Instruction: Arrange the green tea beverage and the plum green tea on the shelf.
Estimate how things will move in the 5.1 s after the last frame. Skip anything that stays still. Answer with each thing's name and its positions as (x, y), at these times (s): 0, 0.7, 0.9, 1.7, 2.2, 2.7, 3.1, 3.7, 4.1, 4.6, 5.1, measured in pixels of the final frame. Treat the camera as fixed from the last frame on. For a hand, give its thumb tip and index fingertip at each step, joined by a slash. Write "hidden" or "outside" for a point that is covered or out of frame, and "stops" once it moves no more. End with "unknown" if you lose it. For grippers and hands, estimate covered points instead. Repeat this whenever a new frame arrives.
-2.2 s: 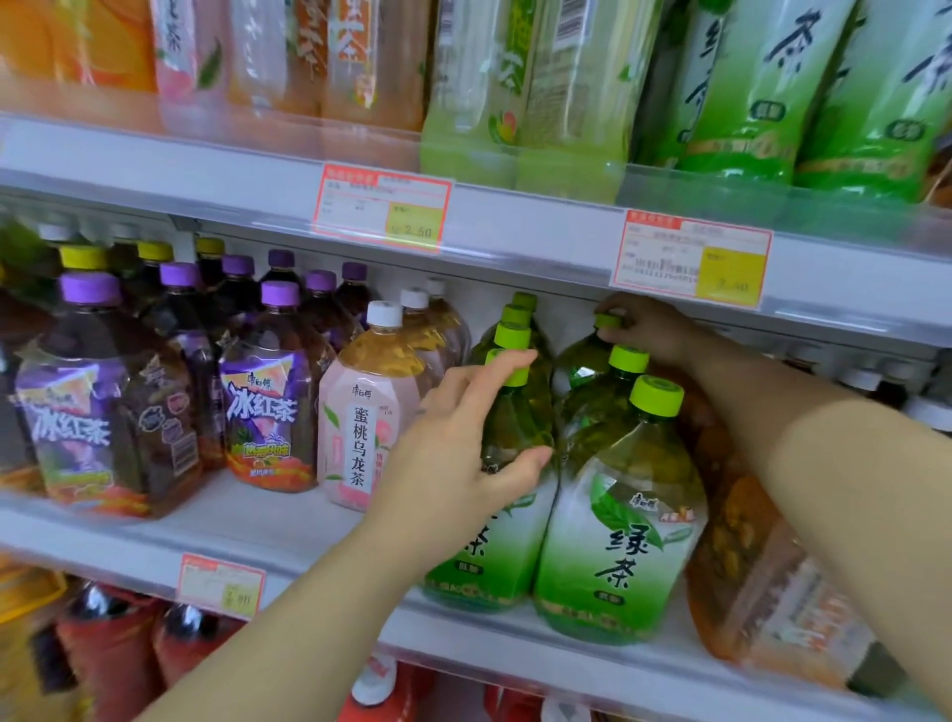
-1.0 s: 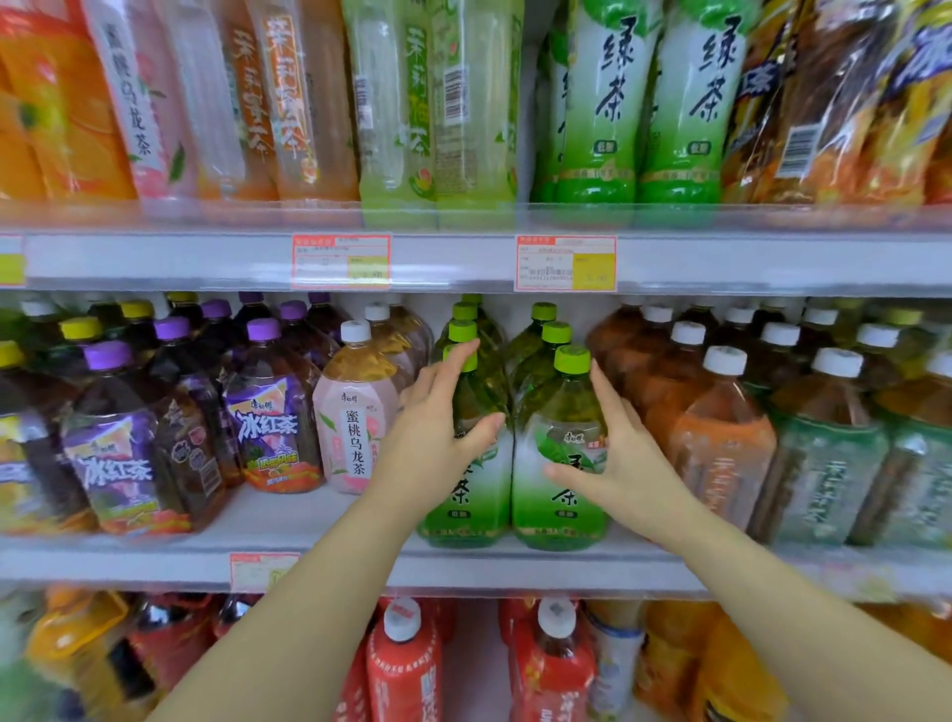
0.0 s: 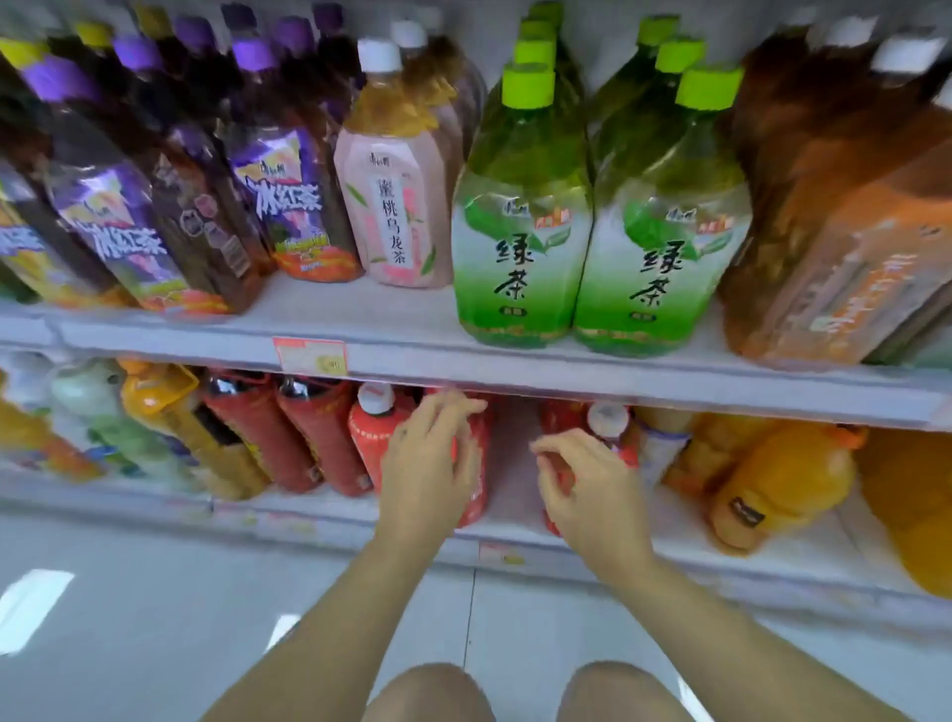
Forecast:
right hand: (542, 455)/(530, 446) (560, 309)/(521, 346) unknown

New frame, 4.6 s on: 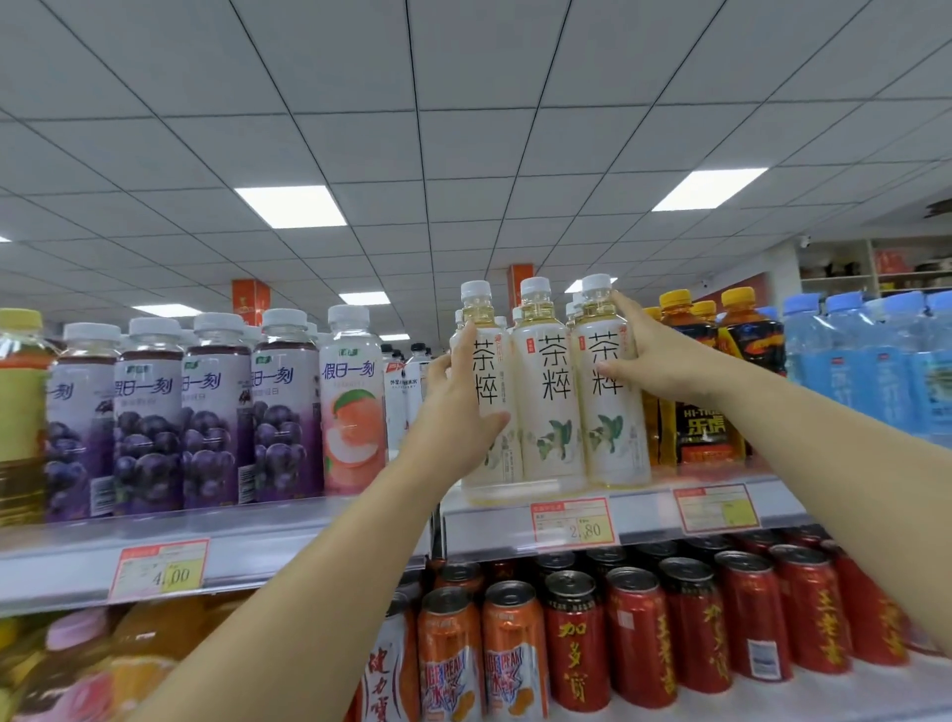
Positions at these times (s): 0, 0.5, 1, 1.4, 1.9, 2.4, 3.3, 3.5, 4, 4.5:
left hand: (508, 408)/(470, 315) (519, 404)/(483, 308) (472, 284)/(465, 252) (453, 283)/(466, 270) (467, 308)/(478, 302) (477, 314)/(490, 311) (494, 288)/(506, 298) (509, 294)/(513, 295) (518, 297)/(514, 294) (522, 298)/(518, 297)
right hand: (594, 360)/(606, 280) (550, 357)/(532, 295) (536, 276)/(523, 247) (489, 271)/(481, 274) (498, 293)/(496, 301) (499, 291)/(524, 306) (517, 290)/(512, 297) (550, 299)/(548, 304) (551, 304)/(544, 309) (572, 301)/(565, 303)

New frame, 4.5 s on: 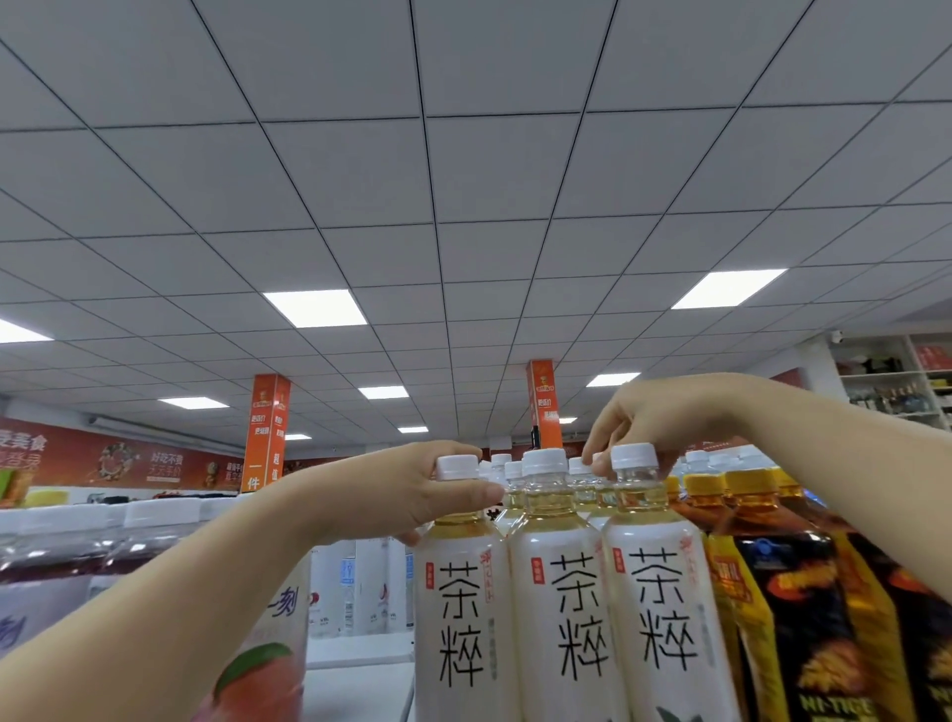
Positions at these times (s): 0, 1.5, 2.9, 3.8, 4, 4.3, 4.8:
left hand: (512, 494)/(510, 478) (524, 629)/(466, 490) unknown
right hand: (594, 469)/(584, 466) (632, 622)/(613, 504) unknown

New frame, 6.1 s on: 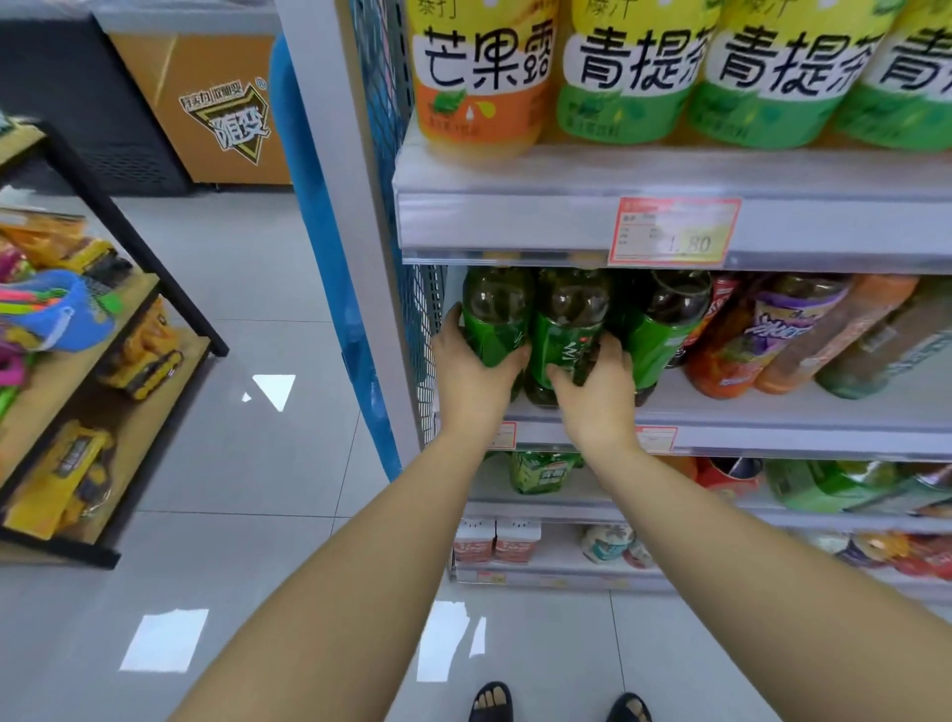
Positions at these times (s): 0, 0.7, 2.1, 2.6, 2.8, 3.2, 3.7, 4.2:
green tea bottle with yellow cap: (657, 330) (657, 330) (637, 337) (632, 335) (631, 335) (631, 337) (629, 327) (627, 323)
left hand: (533, 344)/(481, 311) (498, 341)/(483, 307) (493, 346)/(474, 312) (493, 346)/(470, 313) (492, 345)/(470, 312) (492, 346)/(472, 312) (502, 329)/(483, 298) (503, 359)/(473, 317)
right hand: (551, 365)/(587, 333) (555, 363)/(588, 332) (603, 370)/(649, 338) (595, 367)/(652, 341) (604, 373)/(643, 329) (603, 370)/(640, 333) (608, 355)/(640, 321) (575, 383)/(603, 361)

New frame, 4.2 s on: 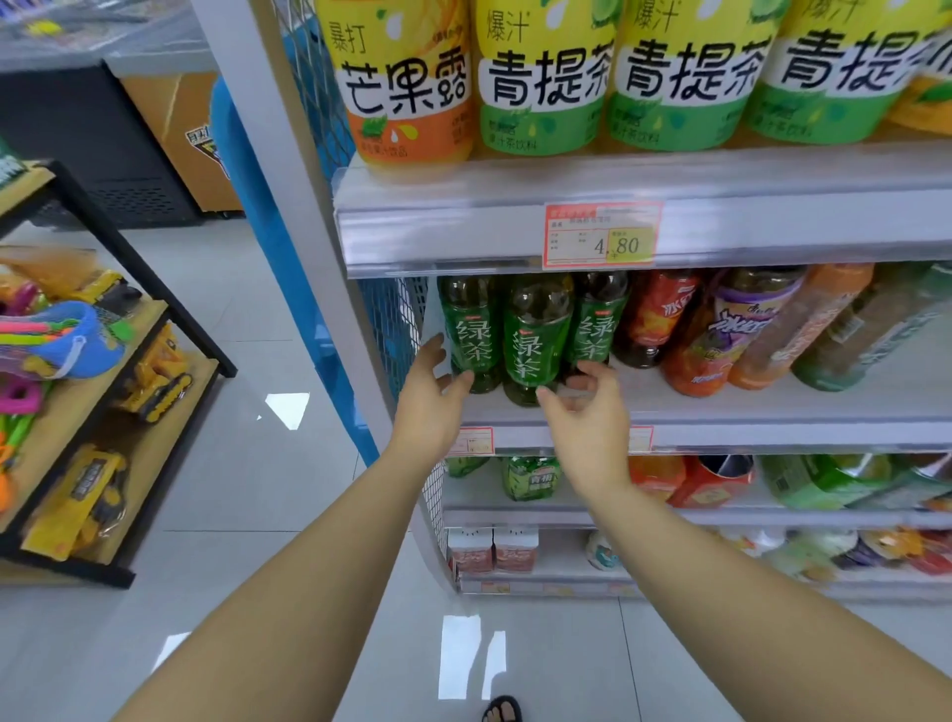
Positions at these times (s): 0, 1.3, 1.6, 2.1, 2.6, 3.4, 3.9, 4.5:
left hand: (470, 365)/(442, 326) (473, 373)/(454, 322) (471, 361)/(434, 315) (486, 357)/(446, 322) (484, 391)/(446, 343) (503, 515)/(505, 492) (515, 502)/(500, 479) (533, 480)/(488, 432)
right hand: (542, 386)/(570, 363) (505, 414)/(513, 356) (562, 386)/(567, 356) (581, 356)/(607, 325) (587, 404)/(599, 362) (571, 523)/(566, 494) (574, 512)/(563, 492) (577, 510)/(562, 495)

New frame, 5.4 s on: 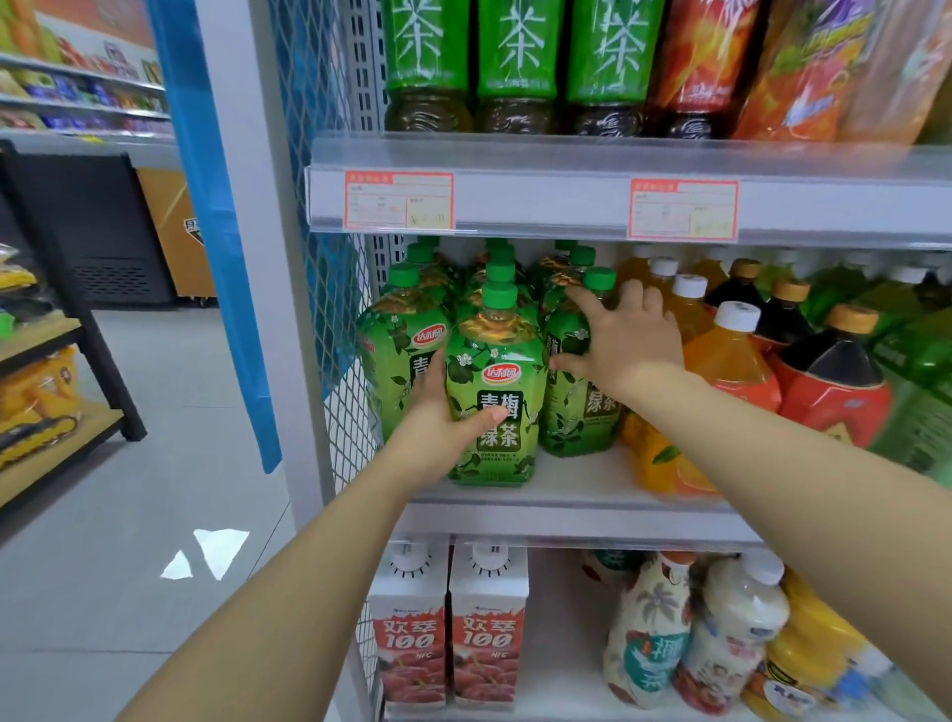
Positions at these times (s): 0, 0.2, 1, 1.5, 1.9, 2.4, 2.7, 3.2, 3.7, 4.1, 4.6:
plum green tea bottle: (495, 395) (495, 395) (494, 396) (569, 403) (602, 402) (605, 411) (600, 404) stops
plum green tea bottle: (402, 354) (402, 354) (402, 354) (402, 354) (402, 354) (415, 363) (410, 369) (409, 368) (410, 369) (410, 371) (409, 394)
plum green tea bottle: (582, 369) (583, 369) (578, 317) stops
plum green tea bottle: (479, 298) (479, 298) (479, 298) (479, 298) (479, 298) (479, 298) (479, 298) (479, 298) (491, 363) (491, 366) (502, 397)
left hand: (510, 403)/(440, 335) (508, 403)/(441, 335) (510, 406)/(438, 337) (589, 411)/(512, 342) (629, 409)/(550, 344) (452, 347)/(411, 288) (435, 342)/(369, 282) (428, 344)/(372, 284) (405, 342)/(387, 287) (421, 355)/(390, 282) (412, 379)/(394, 298)
right hand: (545, 355)/(570, 276) (580, 372)/(574, 275) (647, 388)/(637, 330) (679, 423)/(668, 340) (680, 421)/(674, 343) (597, 393)/(594, 337) (563, 390)/(571, 312) (558, 381)/(580, 279) (493, 320)/(477, 249) (477, 348)/(466, 280) (492, 382)/(471, 306)

